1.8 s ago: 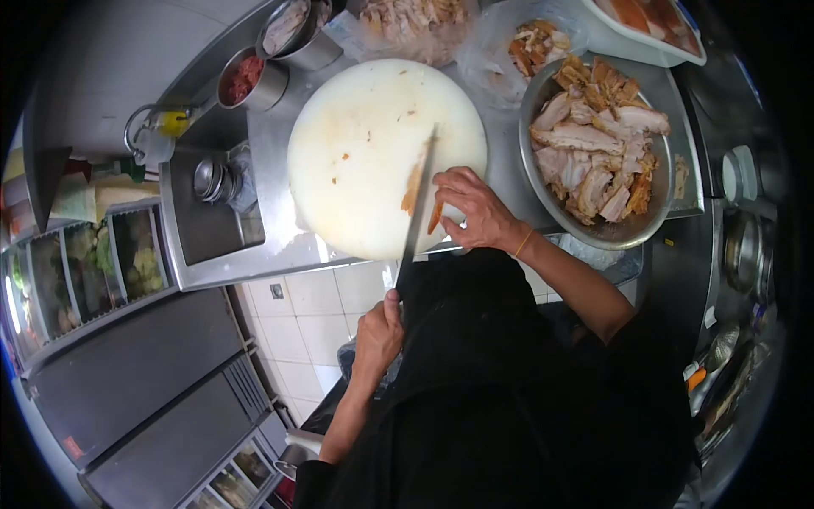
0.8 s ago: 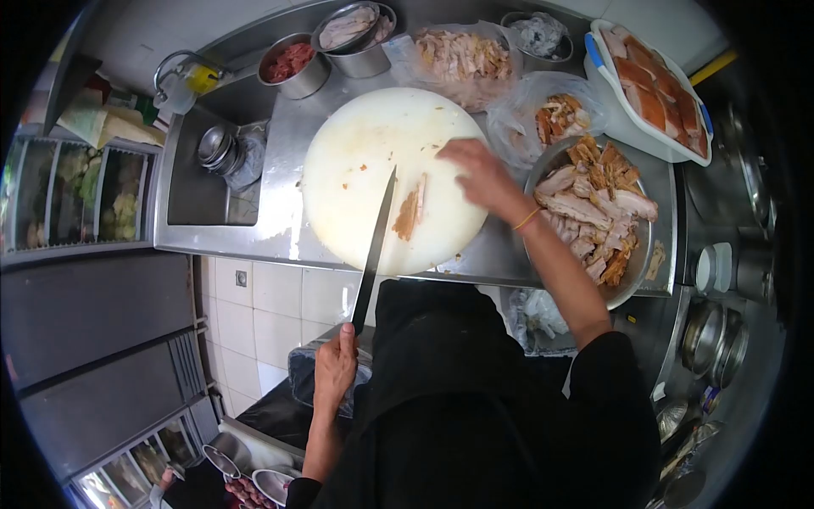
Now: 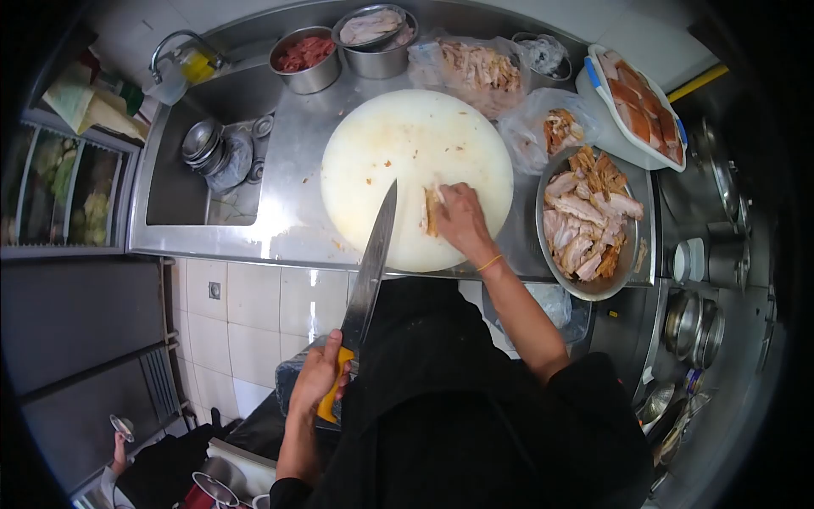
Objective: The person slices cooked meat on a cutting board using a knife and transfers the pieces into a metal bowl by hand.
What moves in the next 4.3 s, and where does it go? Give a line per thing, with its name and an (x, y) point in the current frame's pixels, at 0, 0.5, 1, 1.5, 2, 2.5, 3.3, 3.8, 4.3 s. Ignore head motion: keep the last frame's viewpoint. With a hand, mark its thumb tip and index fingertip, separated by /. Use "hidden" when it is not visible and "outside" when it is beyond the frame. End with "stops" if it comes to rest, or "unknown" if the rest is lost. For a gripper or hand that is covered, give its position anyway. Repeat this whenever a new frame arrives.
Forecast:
long knife with yellow handle: (366, 290) (381, 285) (444, 154) (404, 164) (414, 181) (417, 211) (445, 231) (395, 257) (400, 258)
small bunch of sliced pork strips: (432, 210) (424, 200) (469, 74) (476, 69) hidden hidden hidden hidden hidden
small chunk of cooked pork belly: hidden hidden hidden hidden hidden (591, 269) (534, 212) (473, 204) (448, 224)
left hand: (336, 326)/(345, 370) (349, 305)/(350, 346) (423, 157)/(423, 208) (386, 193)/(395, 239) (386, 206)/(390, 251) (385, 244)/(392, 285) (427, 267)/(428, 311) (382, 302)/(393, 343) (387, 301)/(393, 337)
right hand: (439, 205)/(441, 190) (423, 214)/(429, 194) (480, 78)/(481, 64) (493, 85)/(499, 70) (608, 274)/(616, 264) (584, 265)/(598, 251) (536, 210)/(533, 196) (492, 215)/(482, 195) (461, 216)/(450, 204)

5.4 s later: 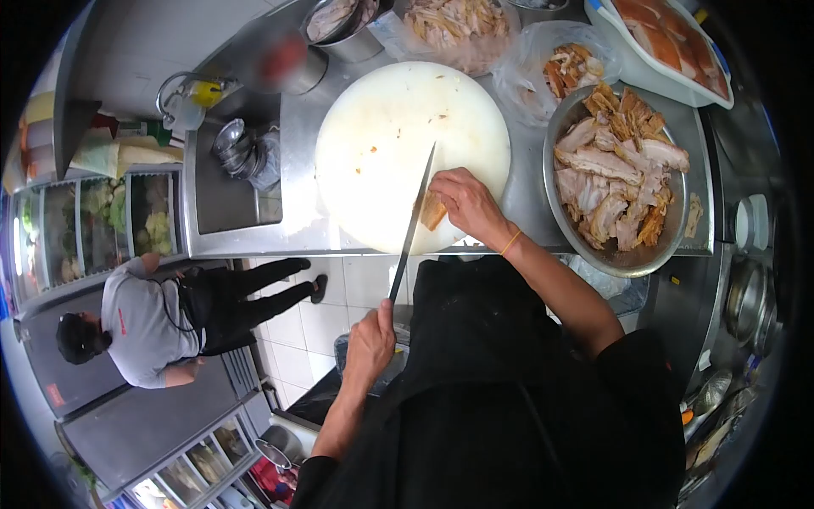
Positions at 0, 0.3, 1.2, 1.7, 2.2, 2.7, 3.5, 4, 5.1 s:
long knife with yellow handle: (404, 257) (404, 286) (408, 263) (411, 266) (400, 244) (439, 253) (410, 248) (406, 243) (402, 254)
small chunk of cooked pork belly: (434, 210) (430, 209) (432, 207) (431, 204) (430, 193) (417, 188) stops
flat pale piece of cooked pork: hidden hidden hidden hidden hidden (630, 233) (650, 234) (622, 204) (432, 200)
left hand: (383, 299)/(386, 323) (384, 333)/(383, 355) (385, 314)/(384, 337) (386, 315)/(385, 339) (379, 295)/(381, 324) (409, 299)/(408, 332) (384, 291)/(394, 324) (382, 286)/(390, 322) (380, 308)/(381, 332)
right hand: (442, 193)/(435, 189) (444, 197)/(437, 193) (455, 202)/(444, 194) (457, 202)/(449, 199) (445, 206)/(439, 200) (622, 232)/(630, 220) (648, 234)/(651, 221) (624, 205)/(621, 191) (447, 200)/(440, 190)

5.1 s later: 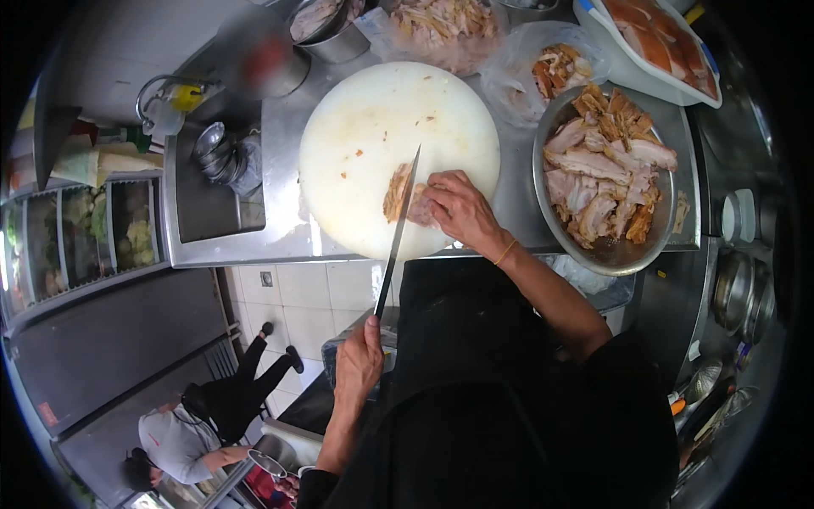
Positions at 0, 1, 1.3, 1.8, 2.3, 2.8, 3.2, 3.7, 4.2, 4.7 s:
long knife with yellow handle: (392, 261) (395, 289) (397, 249) (404, 253) (407, 258) (379, 236) (415, 254) (395, 234) stops
flat pale piece of cooked pork: (421, 205) (420, 207) (426, 208) (428, 208) (433, 212) (409, 197) stops
long slab of cooked pork: (588, 164) (588, 164) (588, 164) (588, 164) (588, 164) (588, 164) (580, 165) (570, 214) stops
thick pork slab with brown skin: (651, 154) (651, 154) (651, 154) (651, 154) (651, 154) (651, 154) (651, 154) (642, 152) (662, 182) (651, 229)
left hand: (371, 317)/(373, 340) (377, 341)/(374, 363) (380, 302)/(381, 326) (385, 305)/(385, 328) (386, 318)/(384, 343) (363, 294)/(372, 330) (389, 296)/(389, 331) (374, 279)/(384, 315) (376, 284)/(384, 321) (378, 276)/(385, 313)
right hand: (436, 204)/(429, 195) (432, 206)/(429, 197) (436, 208)/(434, 201) (441, 209)/(439, 204) (448, 211)/(446, 208) (427, 206)/(422, 198) (599, 183)/(598, 154) (642, 166)/(652, 149) (668, 188)/(672, 181) (661, 211)/(661, 211)

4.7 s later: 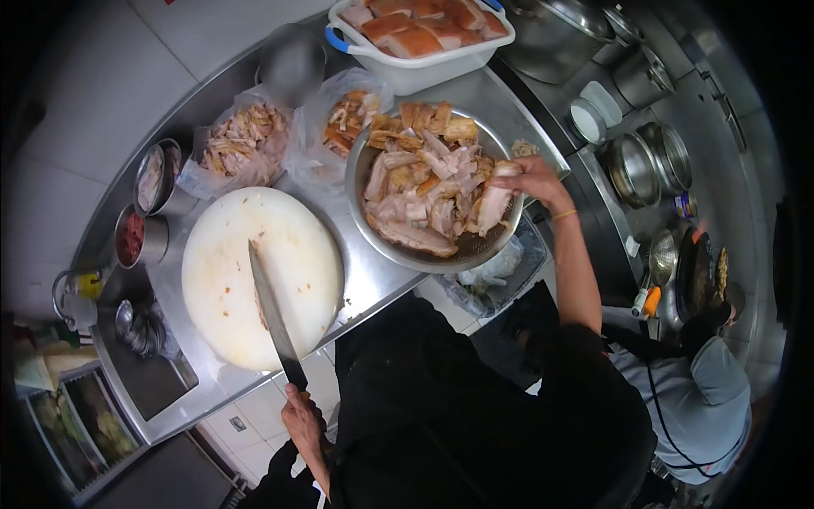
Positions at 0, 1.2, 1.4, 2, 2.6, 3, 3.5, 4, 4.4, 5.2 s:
long knife with yellow handle: (282, 344) (283, 347) (286, 346) (303, 363) (288, 348) (293, 366) (313, 377) (316, 370) (314, 368) (314, 346)
thick pork slab with brown skin: (495, 197) (475, 199) stops
golden-skinned chunk of pork belly: (460, 130) (426, 149) (342, 234) (293, 299) (293, 296) (292, 295) (295, 297) (296, 295) (296, 292) (296, 286)
left hand: (284, 382)/(311, 407) (291, 386)/(316, 409) (295, 390)/(320, 411) (311, 409)/(329, 427) (296, 395)/(316, 412) (305, 413)/(320, 434) (320, 424)/(334, 441) (321, 417)/(337, 437) (319, 411)/(334, 428) (318, 393)/(331, 411)
right hand: (492, 177)/(495, 175) (434, 149)/(427, 136) (349, 232)/(331, 218) (300, 290)/(293, 286) (302, 288)/(296, 284) (289, 269)/(278, 267) (303, 283)/(293, 281) (300, 284)/(295, 280) (300, 283)/(298, 280) (305, 284)/(302, 282)

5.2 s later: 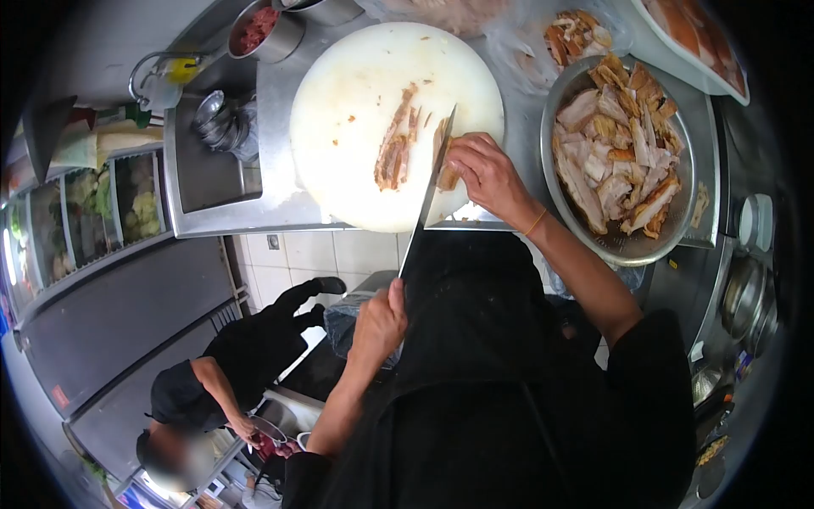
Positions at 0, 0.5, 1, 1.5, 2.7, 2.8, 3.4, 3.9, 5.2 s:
long knife with yellow handle: (420, 229) (407, 271) (425, 233) (413, 265) (432, 225) (428, 223) (388, 270) (363, 265) (401, 221)
golden-skinned chunk of pork belly: (446, 159) (449, 165) (447, 160) (449, 166) (438, 147) (435, 143) (425, 137) (404, 131) (417, 143)
left hand: (396, 281)/(392, 303) (382, 329)/(378, 353) (403, 285)/(400, 308) (387, 325)/(384, 348) (408, 277)/(404, 300) (400, 273)/(401, 297) (359, 325)/(365, 351) (345, 319)/(360, 345) (380, 266)/(380, 296)
right hand: (455, 162)/(454, 158) (460, 163)/(457, 157) (460, 165)/(455, 157) (467, 168)/(460, 162) (462, 168)/(462, 164) (460, 166)/(463, 164) (444, 124)/(431, 103) (408, 118)/(404, 102) (437, 154)/(423, 151)

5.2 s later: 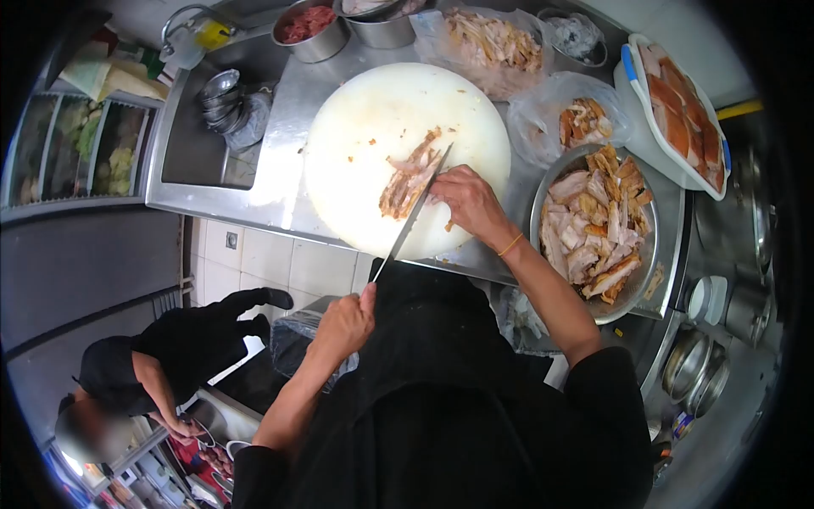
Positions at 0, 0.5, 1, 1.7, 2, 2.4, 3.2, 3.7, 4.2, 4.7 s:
long knife with yellow handle: (396, 248) (386, 261) (395, 250) (352, 239) (334, 246) (337, 258) (412, 164) (400, 124) (357, 159) (301, 212)
small chunk of cooked pork belly: (399, 192) (399, 192) (399, 192) (398, 191) (401, 188) (400, 188) (468, 68) (463, 40) hidden hidden
flat pale piece of cooked pork: (410, 193) (410, 193) (410, 193) (409, 191) (412, 187) (409, 185) (471, 69) (467, 41) hidden hidden
golden-skinned chunk of pork belly: (432, 182) (433, 184) (433, 183) (424, 169) (419, 165) (416, 167) (473, 65) (468, 36) hidden hidden
narrow strip of brown pork skin: (450, 223) (450, 223) (450, 223) (450, 223) (450, 223) (450, 223) (450, 223) (450, 223) (450, 223) (412, 192)
left hand: (368, 286)/(358, 315) (351, 304)/(344, 328) (366, 289)/(354, 319) (322, 279)/(314, 307) (304, 277)/(311, 320) (308, 275)/(306, 317) (380, 171)/(376, 226) (364, 151)/(384, 201) (322, 191)/(346, 239) (277, 247)/(302, 285)
right hand: (444, 196)/(434, 190) (452, 191)/(442, 187) (453, 191)/(443, 188) (435, 173)/(428, 154) (433, 159)/(418, 141) (400, 171)/(422, 146) (461, 71)/(472, 52) (449, 41)/(451, 25) (478, 39)/(473, 31) (421, 202)/(416, 194)

